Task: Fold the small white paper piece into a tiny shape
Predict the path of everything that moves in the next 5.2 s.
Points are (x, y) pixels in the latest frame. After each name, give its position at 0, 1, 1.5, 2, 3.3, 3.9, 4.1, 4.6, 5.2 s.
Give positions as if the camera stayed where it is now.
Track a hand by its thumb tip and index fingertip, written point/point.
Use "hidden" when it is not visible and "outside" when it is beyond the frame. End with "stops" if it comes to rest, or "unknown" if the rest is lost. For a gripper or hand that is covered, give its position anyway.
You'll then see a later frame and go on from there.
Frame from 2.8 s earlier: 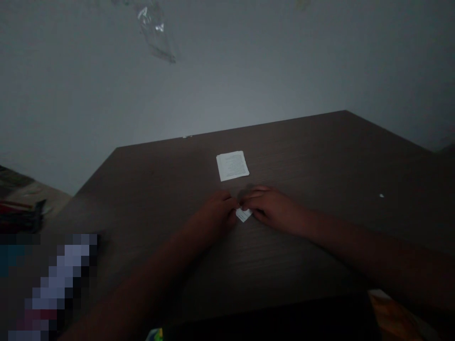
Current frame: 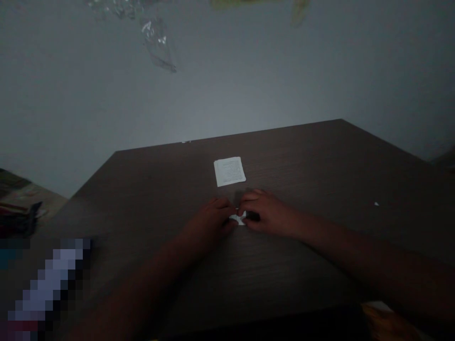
left hand: (231, 222)/(240, 219) (232, 222)/(242, 221) (229, 219)/(238, 221) (230, 220)/(238, 222) (227, 220)/(238, 219) (231, 224)/(235, 228) stops
right hand: (241, 221)/(237, 219) (242, 218)/(234, 211) (239, 221)/(232, 209) (238, 223)/(232, 209) (242, 207)/(237, 209) (236, 219)/(234, 210) (236, 218)/(239, 210) (239, 224)/(239, 219) (243, 216)/(239, 216)

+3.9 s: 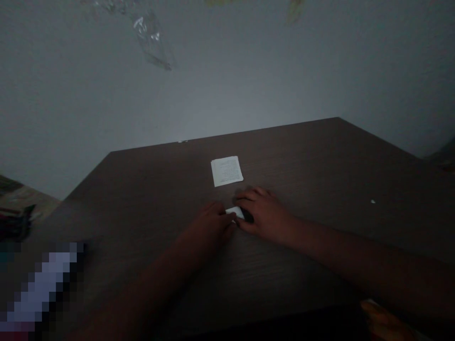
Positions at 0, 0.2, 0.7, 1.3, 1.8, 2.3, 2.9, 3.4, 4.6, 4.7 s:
left hand: (229, 225)/(233, 228) (226, 228)/(235, 225) (232, 228)/(235, 225) (229, 224)/(232, 226) (229, 220)/(231, 226) (229, 221)/(234, 217) (231, 223)/(235, 217) (226, 220)/(234, 217) (220, 217)/(232, 216) (218, 216)/(232, 216)
right hand: (234, 219)/(231, 210) (234, 218)/(237, 210) (237, 224)/(237, 219) (240, 216)/(237, 217) (242, 209)/(238, 209) (243, 205)/(241, 207) (238, 222)/(235, 214) (245, 210)/(241, 212) (244, 205)/(241, 206) (244, 213)/(236, 213)

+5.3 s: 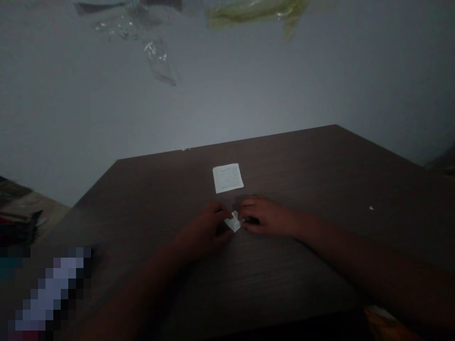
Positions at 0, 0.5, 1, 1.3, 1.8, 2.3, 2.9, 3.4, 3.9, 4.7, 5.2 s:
small folded white paper: (234, 222) (236, 220) (236, 220) (238, 221) (237, 211) (237, 209) (237, 212) (240, 214) (240, 214) (239, 220) (239, 222)
left hand: (231, 234)/(235, 224) (231, 221)/(231, 228) (227, 218)/(225, 225) (230, 220)/(226, 227) (227, 211)/(226, 217) (227, 211)/(225, 212) (232, 212)/(226, 214) (236, 214)/(228, 217) unknown
right hand: (242, 225)/(238, 225) (239, 219)/(241, 222) (239, 213)/(242, 220) (240, 214)/(243, 221) (242, 206)/(243, 213) (242, 203)/(244, 209) (242, 208)/(244, 212) (238, 207)/(247, 210) (237, 208)/(247, 211) (234, 216)/(238, 222) (233, 216)/(238, 222)

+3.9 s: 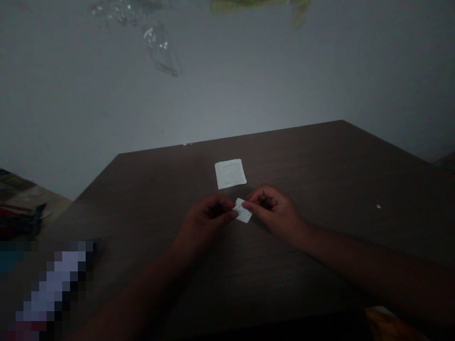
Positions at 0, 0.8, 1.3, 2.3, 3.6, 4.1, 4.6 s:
small folded white paper: (242, 210) (241, 216) (241, 218) (243, 223) stops
right hand: (239, 204)/(249, 207) (236, 213)/(240, 218) (235, 212)/(240, 219) (247, 210)/(244, 214) (247, 203)/(251, 206) (245, 219)/(244, 221) (238, 220)/(240, 220)

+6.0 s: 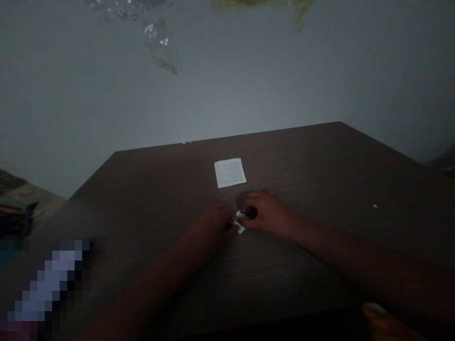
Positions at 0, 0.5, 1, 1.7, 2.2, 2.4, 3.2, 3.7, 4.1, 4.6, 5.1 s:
left hand: (231, 227)/(234, 228) (230, 227)/(233, 228) (233, 226)/(238, 229) (231, 227)/(236, 230) (233, 225)/(238, 230) (232, 225)/(237, 231) (236, 232)/(238, 228) (241, 230)/(241, 222) (236, 225)/(239, 223) (233, 217)/(238, 220) (231, 220)/(233, 223)
right hand: (237, 220)/(242, 217) (239, 211)/(244, 211) (239, 218)/(242, 213) (241, 207)/(244, 209) (241, 225)/(240, 226) (242, 228)/(241, 229) (247, 220)/(245, 221) (241, 223)/(244, 219) (242, 226)/(239, 220) (241, 217)/(237, 215) (240, 220)/(239, 217)

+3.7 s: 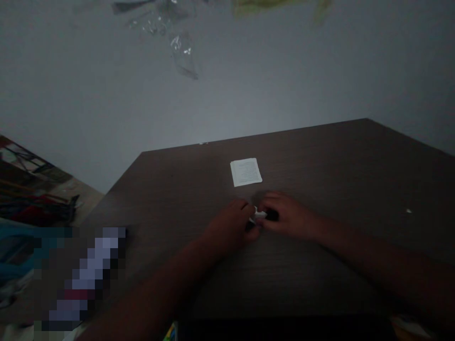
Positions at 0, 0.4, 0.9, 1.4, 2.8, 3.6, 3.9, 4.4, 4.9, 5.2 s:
left hand: (257, 227)/(257, 220) (252, 222)/(254, 221) (249, 215)/(254, 217) (247, 217)/(249, 220) (238, 217)/(250, 219) (243, 222)/(253, 217) (241, 219)/(250, 218) (240, 214)/(242, 217) (243, 214)/(241, 219) (249, 223)/(249, 226)
right hand: (256, 221)/(259, 216) (258, 223)/(255, 218) (256, 215)/(253, 212) (256, 218)/(254, 214) (258, 214)/(254, 216) (257, 220)/(252, 222) (257, 216)/(255, 218) (257, 213)/(256, 217) (256, 209)/(259, 215) (256, 210)/(261, 213)

